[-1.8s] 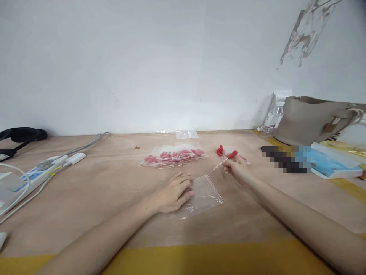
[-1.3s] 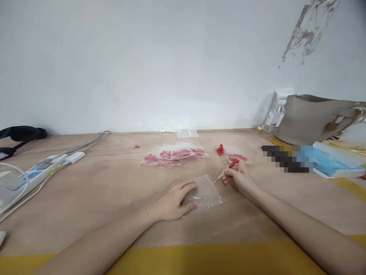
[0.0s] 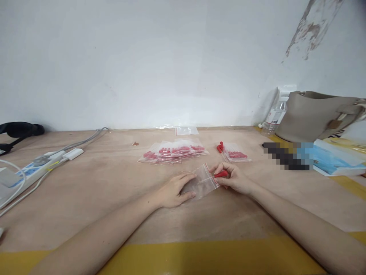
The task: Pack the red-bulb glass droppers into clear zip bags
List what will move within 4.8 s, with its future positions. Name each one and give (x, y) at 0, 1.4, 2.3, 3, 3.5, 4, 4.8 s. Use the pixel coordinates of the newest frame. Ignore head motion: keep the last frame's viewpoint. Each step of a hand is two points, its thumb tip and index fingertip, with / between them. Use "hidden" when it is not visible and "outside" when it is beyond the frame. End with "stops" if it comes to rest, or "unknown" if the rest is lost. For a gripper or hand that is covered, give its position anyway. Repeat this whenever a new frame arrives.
red-bulb glass dropper: (214, 177) (202, 187) stops
red-bulb glass dropper: hidden (223, 153) (216, 152) (228, 157) (212, 175) (202, 184) (202, 184)
left hand: (195, 194)/(199, 177) (191, 190)/(196, 179) (191, 192)/(197, 179) (192, 193)/(196, 180) (191, 193)/(194, 170) (192, 193)/(196, 177) (190, 194)/(195, 178)
right hand: (216, 180)/(218, 176) (223, 152)/(228, 147) (223, 146)/(226, 148) (231, 146)/(235, 146) (217, 176)/(219, 172) (217, 170)/(215, 173) (222, 150)/(220, 147)

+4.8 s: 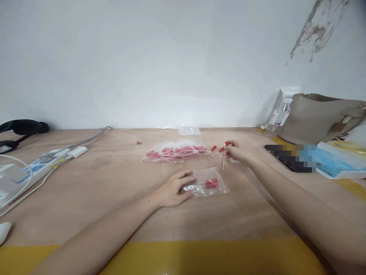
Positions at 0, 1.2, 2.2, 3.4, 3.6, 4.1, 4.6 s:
red-bulb glass dropper: (225, 154) (205, 179) stops
red-bulb glass dropper: (217, 154) (217, 154) (222, 154) (221, 171) (216, 173) (203, 178) (203, 178)
right hand: (225, 150)/(223, 148) (216, 176)/(213, 176) (224, 148)/(225, 146) (228, 162)/(233, 161) (221, 169)/(225, 168) (215, 175)/(213, 176) (213, 146)/(217, 146)

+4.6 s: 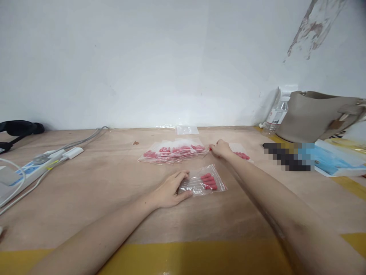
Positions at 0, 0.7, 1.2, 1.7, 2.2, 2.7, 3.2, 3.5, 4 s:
clear zip bag: (204, 180) (204, 181) (203, 181) (202, 180) (203, 181) (206, 165) (199, 155) stops
red-bulb glass dropper: (209, 150) (219, 165) (204, 173) hidden hidden hidden hidden hidden hidden
pile of zip bags with droppers: (173, 152) (173, 152) (173, 152) (173, 152) (172, 151) (159, 152) (143, 154) stops
left hand: (192, 193)/(191, 182) (192, 193)/(194, 177) (192, 194)/(194, 174) (192, 192)/(195, 175) (195, 160)/(199, 148) (183, 156)/(187, 150) (187, 167)/(190, 154) (191, 166)/(196, 161) (189, 162)/(192, 159)
right hand: (211, 146)/(215, 145) (228, 157)/(233, 156) (212, 174)/(213, 170) (210, 172)/(208, 173) (209, 170)/(211, 174) (220, 164)/(222, 162) (205, 160)/(209, 161) (210, 166)/(207, 159) (208, 159)/(204, 158)

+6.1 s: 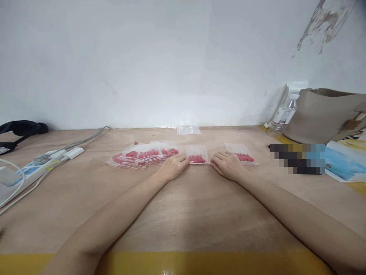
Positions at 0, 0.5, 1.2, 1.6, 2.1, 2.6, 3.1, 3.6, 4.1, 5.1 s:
clear zip bag: (197, 155) (198, 157) (198, 154) (199, 155) (198, 155) (195, 154) (195, 154) (197, 155) (196, 155) (231, 151)
zip bag with droppers: (241, 154) (239, 152) (226, 154) (233, 154) (236, 154) (236, 154) (236, 154) (236, 154) (236, 154) hidden
left hand: (189, 163)/(188, 163) (191, 164)/(197, 160) (189, 162)/(192, 152) (192, 163)/(197, 161) (190, 163)/(191, 165) (204, 162)/(204, 162) (204, 162)/(201, 164) (188, 160)/(186, 162) (191, 165)/(192, 157) (198, 165)/(202, 157)
right hand: (213, 162)/(214, 162) (233, 151)/(233, 154) (196, 163)/(195, 161) (222, 151)/(224, 153) (211, 162)/(211, 164) (208, 161)/(207, 161) (209, 160)/(209, 163) (212, 160)/(211, 163) (204, 162)/(199, 159) (205, 161)/(205, 162)

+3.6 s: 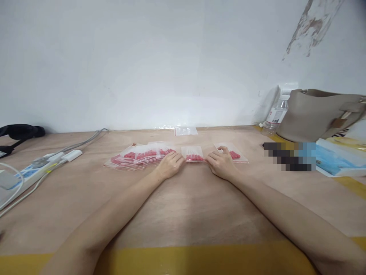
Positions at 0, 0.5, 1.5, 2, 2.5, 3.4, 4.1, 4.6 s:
clear zip bag: (193, 154) (193, 154) (226, 150) stops
left hand: (185, 160)/(184, 161) (188, 164)/(189, 157) (195, 164)/(198, 157) (189, 166)/(195, 159) (184, 162)/(187, 162) (192, 163)/(193, 163) (183, 160)/(182, 161) (186, 167)/(186, 155)
right hand: (208, 159)/(208, 162) (200, 161)/(196, 159) (201, 161)/(202, 162) (203, 158)/(204, 162) (203, 158)/(202, 161) (194, 162)/(195, 163) (205, 159)/(205, 161) unknown

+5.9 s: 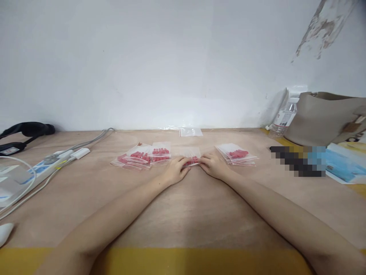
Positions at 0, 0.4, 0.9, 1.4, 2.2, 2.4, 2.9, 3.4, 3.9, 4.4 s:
zip bag with droppers: (192, 157) (192, 156) (191, 155) (191, 155) (193, 155) (209, 146) (229, 150) stops
zip bag with droppers: (161, 149) (161, 149) (161, 149) (161, 149) (161, 149) (161, 150) (169, 150) (188, 157) stops
left hand: (189, 167)/(192, 161) (189, 165)/(191, 164) (197, 164)/(199, 162) (199, 162)/(197, 163) (185, 163)/(184, 157) (172, 154)/(172, 147) (175, 162)/(176, 156) (186, 169)/(191, 167) (191, 169)/(195, 165) (197, 167)/(198, 167)
right hand: (200, 163)/(197, 162) (204, 162)/(202, 163) (202, 162)/(201, 163) (204, 161)/(205, 164) (204, 159)/(199, 159) (220, 147)/(214, 147) (222, 160)/(222, 158) (203, 169)/(201, 167) (203, 167)/(202, 169) (201, 168)/(197, 168)

